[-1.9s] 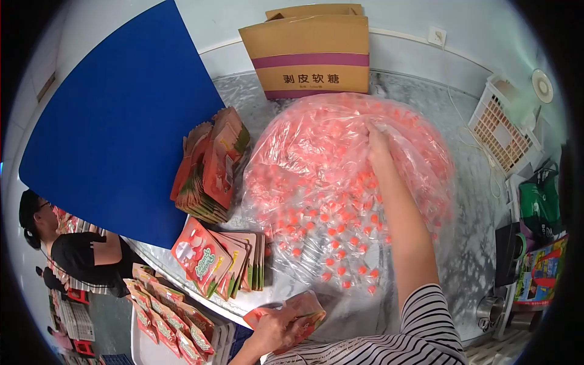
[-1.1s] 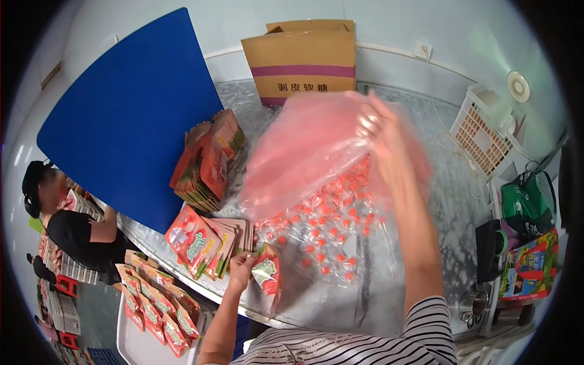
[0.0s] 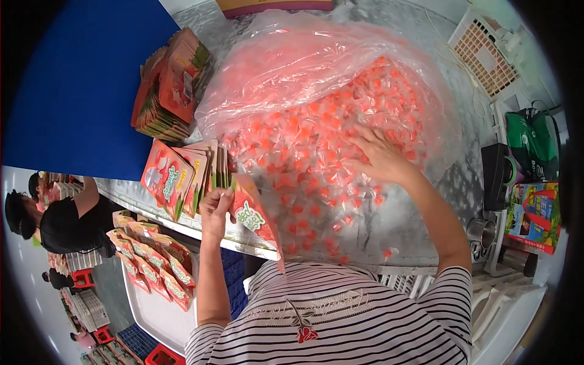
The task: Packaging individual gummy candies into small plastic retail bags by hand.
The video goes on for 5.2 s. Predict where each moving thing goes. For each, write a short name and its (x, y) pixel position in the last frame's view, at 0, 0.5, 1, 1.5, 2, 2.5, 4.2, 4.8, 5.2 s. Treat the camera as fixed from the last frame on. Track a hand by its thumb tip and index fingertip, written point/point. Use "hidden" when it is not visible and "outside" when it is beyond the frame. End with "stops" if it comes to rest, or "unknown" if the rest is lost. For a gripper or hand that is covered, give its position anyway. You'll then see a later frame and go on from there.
large clear plastic bag of gummy candies: (324, 96) (318, 98) (315, 118) stops
red Peeled Fudge retail pouch: (255, 217) (261, 229) (256, 237) (257, 240) (256, 243) (236, 242) (262, 259) stops
left hand: (229, 189)/(233, 201) (230, 202)/(235, 213) (218, 215)/(227, 222) (221, 217)/(226, 227) (218, 222)/(225, 230) (194, 227)/(202, 236) (261, 244)/(259, 234) stops
right hand: (347, 159)/(352, 129) (292, 109)/(300, 83) (350, 179)/(357, 134) (323, 258)/(329, 219) (322, 151)/(329, 122) (283, 242)/(272, 215) (359, 227)/(353, 213) (359, 231)/(353, 224) (358, 234)/(366, 211)

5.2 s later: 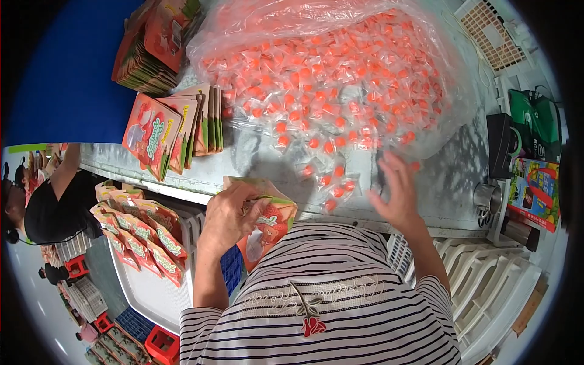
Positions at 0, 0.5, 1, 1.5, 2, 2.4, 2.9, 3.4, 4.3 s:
red Peeled Fudge retail pouch: (265, 222) (264, 222) (271, 219) (284, 217) (280, 210) (283, 193) (266, 196) stops
handful of wrapped red gummies: (330, 183) (325, 181) (345, 185) (310, 160) hidden hidden hidden hidden hidden
handful of wrapped red gummies: hidden hidden hidden hidden hidden hidden (340, 142) (327, 156) (332, 179)
left hand: (264, 202)/(258, 190) (264, 205)/(260, 191) (271, 204)/(268, 190) (297, 206)/(296, 196) (309, 209)/(309, 199) (310, 216)/(309, 205) (281, 205)/(273, 202) (278, 201)/(269, 198) (279, 201)/(269, 200)
right hand: (370, 190)/(379, 164) (308, 208)/(303, 168) (328, 190)/(327, 180) (307, 151)/(298, 143) (305, 170)/(293, 153) (308, 188)/(301, 179) (355, 154)/(357, 137) (321, 168)/(326, 140) (320, 193)/(335, 154)

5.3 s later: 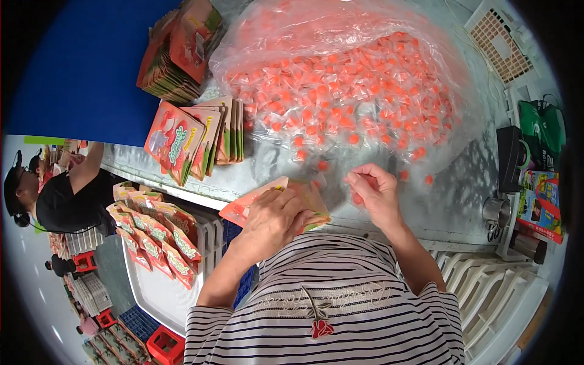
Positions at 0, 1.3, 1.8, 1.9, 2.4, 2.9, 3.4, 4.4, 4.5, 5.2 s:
red Peeled Fudge retail pouch: (278, 205) (255, 204) (272, 201) (276, 204) (280, 209) (273, 204) (272, 204) (270, 207) (271, 206) (281, 202)
single wrapped red gummy: hidden (321, 184) (341, 167) (333, 175) hidden hidden hidden hidden hidden hidden
handful of wrapped red gummies: hidden hidden hidden hidden hidden hidden hidden (345, 182) (345, 182) (362, 182)
left hand: (308, 215)/(300, 208) (257, 213)/(243, 213) (281, 222)/(274, 215) (287, 224)/(283, 216) (285, 225)/(284, 219) (276, 213)/(272, 208) (274, 215)/(269, 208) (267, 213)/(265, 209) (270, 214)/(266, 208) (279, 212)/(274, 207)
right hand: (348, 178)/(348, 177) (326, 189)/(323, 182) (341, 174)/(344, 174) (333, 181)/(337, 178) (312, 194)/(303, 181) (342, 164)/(338, 148) (339, 148)/(335, 132) (368, 141)/(360, 137) (364, 152)/(359, 143) (351, 179)/(353, 172)

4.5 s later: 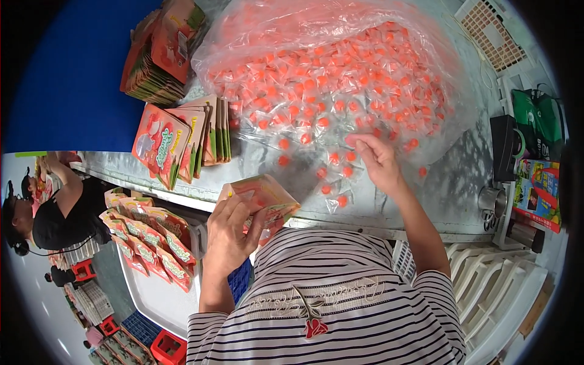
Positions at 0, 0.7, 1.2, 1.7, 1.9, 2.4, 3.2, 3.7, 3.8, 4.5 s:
red Peeled Fudge retail pouch: (261, 206) (266, 208) (263, 205) (264, 199) (283, 200) (294, 225) (281, 219) (280, 209) stops
handful of wrapped red gummies: (336, 177) (354, 176) (305, 167) hidden hidden hidden hidden hidden hidden hidden
left hand: (260, 214)/(256, 209) (269, 213)/(263, 208) (302, 213)/(298, 205) (296, 213)/(295, 201) (289, 235)/(262, 201) (298, 221)/(312, 194) (280, 203)/(307, 205) (256, 180)/(283, 184) (254, 180)/(279, 183) (282, 181)/(288, 175)
right hand: (354, 146)/(349, 137) (342, 174)/(344, 166) (308, 170)/(302, 155) (313, 204)/(304, 182) (330, 217)/(318, 208) (337, 255)/(329, 225) (324, 225)/(316, 207) (322, 170)/(318, 166) (321, 169)/(316, 166) (307, 180)/(297, 170)

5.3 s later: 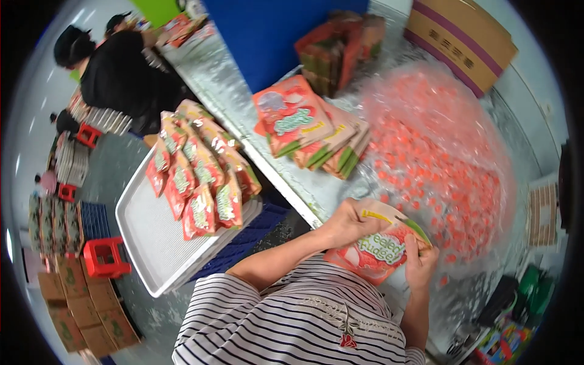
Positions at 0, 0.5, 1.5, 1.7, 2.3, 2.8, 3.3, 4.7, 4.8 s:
red Peeled Fudge retail pouch: (379, 243) (354, 205) (194, 203) (195, 201) (190, 212) (190, 212) (190, 212) hidden hidden
red Peeled Fudge retail pouch: (292, 116) (292, 116) (292, 116) (292, 116) (294, 110) (293, 111) (354, 204) (356, 232) (357, 233)
left hand: (382, 226)/(391, 218) (370, 233)/(340, 170) (224, 216)/(195, 207) (227, 217)/(197, 205) (319, 144)/(309, 118) (309, 137)/(309, 132) (390, 233)/(382, 232) (350, 256)/(366, 251) (353, 257)/(366, 252)
right hand: (408, 237)/(405, 240) (398, 212)/(392, 216) (290, 234)/(286, 225) (305, 238)/(301, 230) (369, 250)/(364, 245) (365, 249)/(360, 243) (370, 244)/(377, 229) (373, 251)/(372, 254) (371, 252)/(371, 254)

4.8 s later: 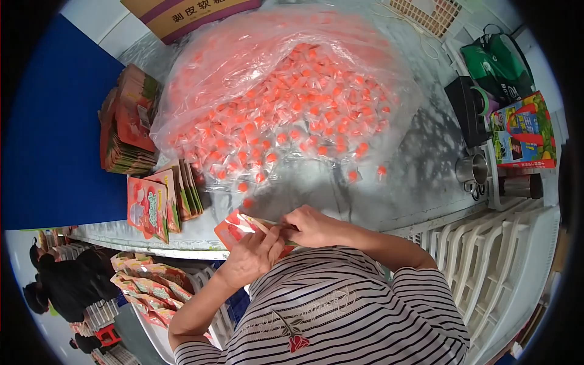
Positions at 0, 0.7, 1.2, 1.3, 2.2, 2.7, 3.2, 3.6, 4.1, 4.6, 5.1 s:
handful of wrapped red gummies: hidden hidden hidden (342, 185) (319, 206) (319, 213) (329, 209) (274, 194) hidden hidden hidden
left hand: (272, 250)/(275, 237) (280, 254)/(287, 244) (263, 238)/(259, 229) (262, 238)/(258, 229) (261, 241)/(258, 228) (260, 239)/(257, 225) (258, 232)/(256, 219) (277, 236)/(278, 227) (274, 234)/(272, 225) (262, 230)/(258, 226) (254, 235)/(250, 231)
right hand: (282, 231)/(288, 229) (293, 222)/(295, 219) (340, 182)/(344, 165) (334, 193)/(337, 176) (322, 195)/(317, 184) (313, 238)/(305, 209) (319, 213)/(320, 208) (263, 188)/(263, 187) (276, 212)/(273, 203) (375, 182)/(376, 171) (346, 163)/(352, 143)

